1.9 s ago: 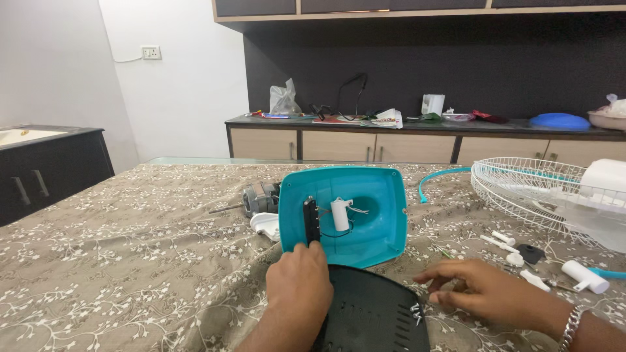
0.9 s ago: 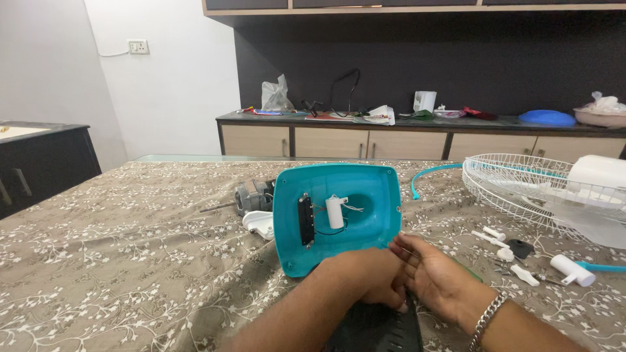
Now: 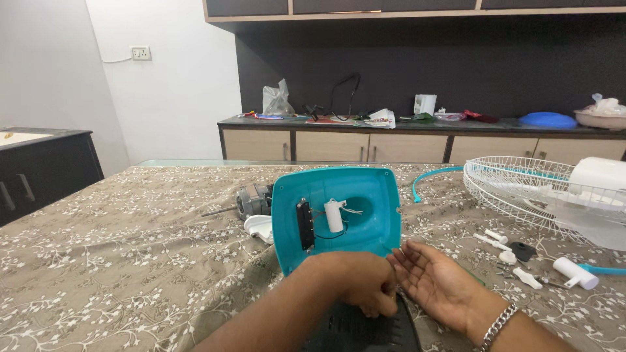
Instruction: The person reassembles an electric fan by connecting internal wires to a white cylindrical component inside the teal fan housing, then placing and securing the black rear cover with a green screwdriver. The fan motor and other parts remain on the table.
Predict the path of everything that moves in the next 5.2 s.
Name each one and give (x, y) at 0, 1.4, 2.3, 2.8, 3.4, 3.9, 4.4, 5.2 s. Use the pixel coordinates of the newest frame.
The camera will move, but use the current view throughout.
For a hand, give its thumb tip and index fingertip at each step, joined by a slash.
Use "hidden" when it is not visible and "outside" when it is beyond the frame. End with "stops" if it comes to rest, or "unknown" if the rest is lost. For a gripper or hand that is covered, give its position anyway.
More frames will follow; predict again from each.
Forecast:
black plastic vented cover: (359, 330) (357, 325) (345, 286) (355, 164) (358, 224) (334, 219) (333, 222) (330, 225)
left hand: (392, 313)/(380, 314) (391, 292)/(375, 285) (324, 204)/(320, 202) (306, 132)/(316, 120) (285, 235)/(283, 191) (274, 219)/(264, 206) (279, 218)/(273, 212) (288, 162)/(299, 153)
right hand: (414, 242)/(403, 249) (419, 253)/(433, 257) (424, 238)/(432, 241) (443, 177)/(404, 210) (446, 210)/(427, 203) (404, 220)/(404, 216) (400, 216)/(400, 216) (415, 213)/(396, 214)

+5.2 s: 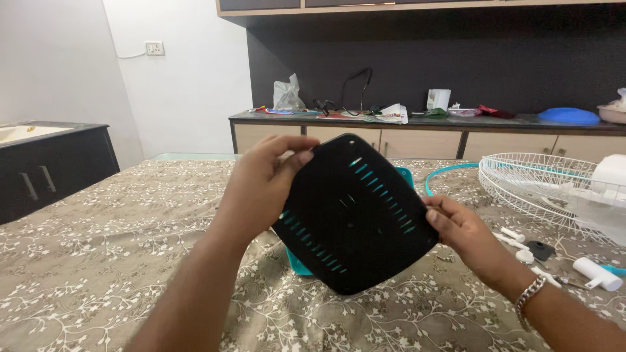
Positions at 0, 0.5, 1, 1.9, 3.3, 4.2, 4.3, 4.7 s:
black plastic vented cover: (352, 217) (360, 209) (373, 187) (354, 217) (349, 218) stops
left hand: (306, 156)/(316, 147) (358, 149)/(324, 106) (311, 184)/(296, 175) (293, 195)/(288, 185) (282, 194)/(284, 175) (306, 251)/(296, 233) (306, 247)/(296, 230) (303, 201)/(282, 178)
right hand: (432, 211)/(411, 211) (422, 171)/(422, 159) (438, 190)/(437, 179) (415, 201)/(417, 186) (414, 181)/(401, 184) (401, 235)/(399, 224) (401, 236)/(400, 227) (402, 227)/(401, 214)

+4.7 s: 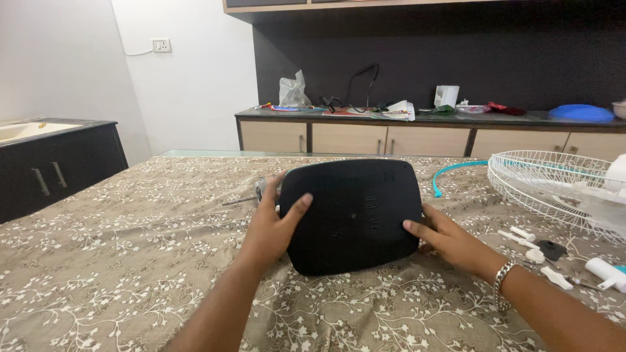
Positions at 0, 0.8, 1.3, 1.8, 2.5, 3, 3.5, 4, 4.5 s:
small silver screw: hidden hidden hidden hidden hidden hidden hidden (461, 248) (426, 187)
left hand: (308, 197)/(287, 175) (315, 173)/(309, 161) (324, 169)/(315, 166) (326, 209)/(291, 197) (332, 220)/(300, 205) (328, 167)/(315, 163) (362, 171)/(338, 141) (414, 200)/(394, 163) (412, 200)/(390, 167)
right hand: (408, 224)/(407, 210) (411, 180)/(409, 174) (410, 158)/(400, 191) (397, 199)/(397, 204) (392, 232)/(409, 230) (444, 217)/(444, 220) (461, 256)/(455, 250) (457, 253)/(461, 253) (431, 194)/(428, 195)

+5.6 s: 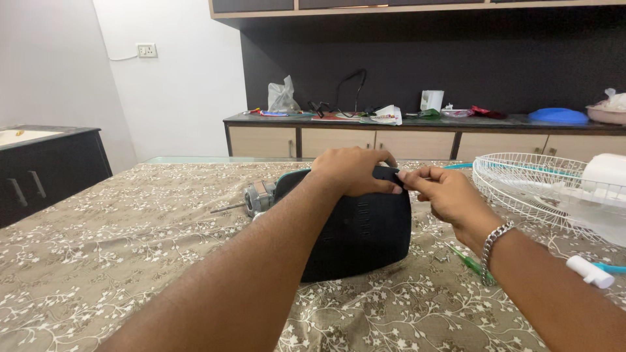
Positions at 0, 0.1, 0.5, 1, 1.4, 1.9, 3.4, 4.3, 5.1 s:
green screwdriver: (469, 262) (469, 262) (469, 262) (470, 244) (464, 160) (445, 172) (428, 171) (424, 180) (419, 175)
left hand: (400, 195)/(389, 164) (403, 191)/(398, 160) (407, 195)/(406, 172) (403, 185)/(407, 177) (398, 184)/(395, 167) (397, 183)/(393, 165) (396, 181)/(394, 169) (398, 186)/(398, 167) (397, 187)/(398, 168)
right hand: (405, 176)/(406, 188) (417, 172)/(415, 191) (455, 247)/(477, 247) (464, 243)/(469, 251) (447, 167)/(448, 170) (428, 178)/(434, 168) (420, 185)/(418, 156) (419, 194)/(416, 162) (418, 187)/(416, 161)

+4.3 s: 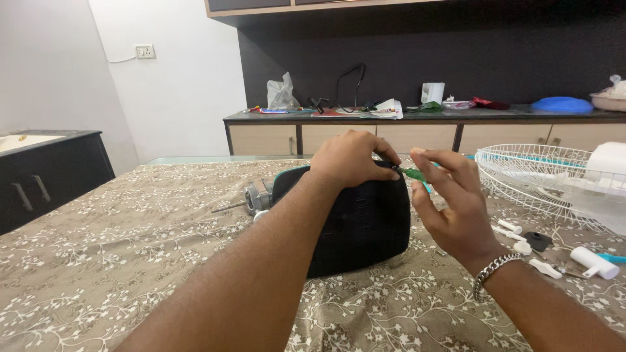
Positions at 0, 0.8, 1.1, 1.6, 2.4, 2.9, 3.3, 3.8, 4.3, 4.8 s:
green screwdriver: (414, 174) (410, 170) (416, 173) (421, 178) (413, 170) (420, 172) (435, 176) (407, 179) (413, 177) (424, 185)
left hand: (395, 180)/(395, 162) (395, 182)/(395, 163) (394, 180)/(392, 162) (396, 179)/(393, 163) (396, 174)/(395, 167) (399, 176)/(396, 166) (399, 181)/(395, 163) (397, 198)/(394, 164) (397, 192)/(394, 162) (398, 198)/(397, 167)
right hand: (416, 188)/(412, 157) (415, 181)/(412, 155) (424, 187)/(416, 160) (422, 192)/(429, 145) (426, 182)/(413, 162) (419, 186)/(417, 164) (431, 185)/(436, 180) (412, 179)/(426, 199) (417, 173)/(405, 183) (407, 178)/(409, 197)

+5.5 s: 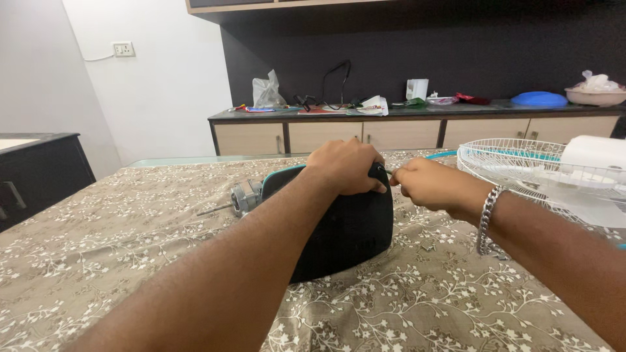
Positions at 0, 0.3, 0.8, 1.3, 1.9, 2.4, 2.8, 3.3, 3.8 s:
green screwdriver: (392, 175) (393, 174) (430, 201) (443, 234) (440, 231) (442, 235) (444, 240) (444, 245) (436, 195)
left hand: (382, 196)/(380, 164) (382, 196)/(381, 166) (386, 197)/(387, 163) (386, 122)/(390, 114) (267, 188)/(248, 166) (288, 195)/(275, 179) (284, 195)/(272, 187) (299, 215)/(258, 188) (291, 222)/(262, 191)
right hand: (400, 174)/(394, 186) (399, 173)/(397, 182) (414, 182)/(415, 195) (435, 250)/(435, 248) (434, 251)/(435, 244) (435, 251)/(443, 248) (438, 252)/(450, 252) (443, 255)/(455, 257) (425, 203)/(425, 208)

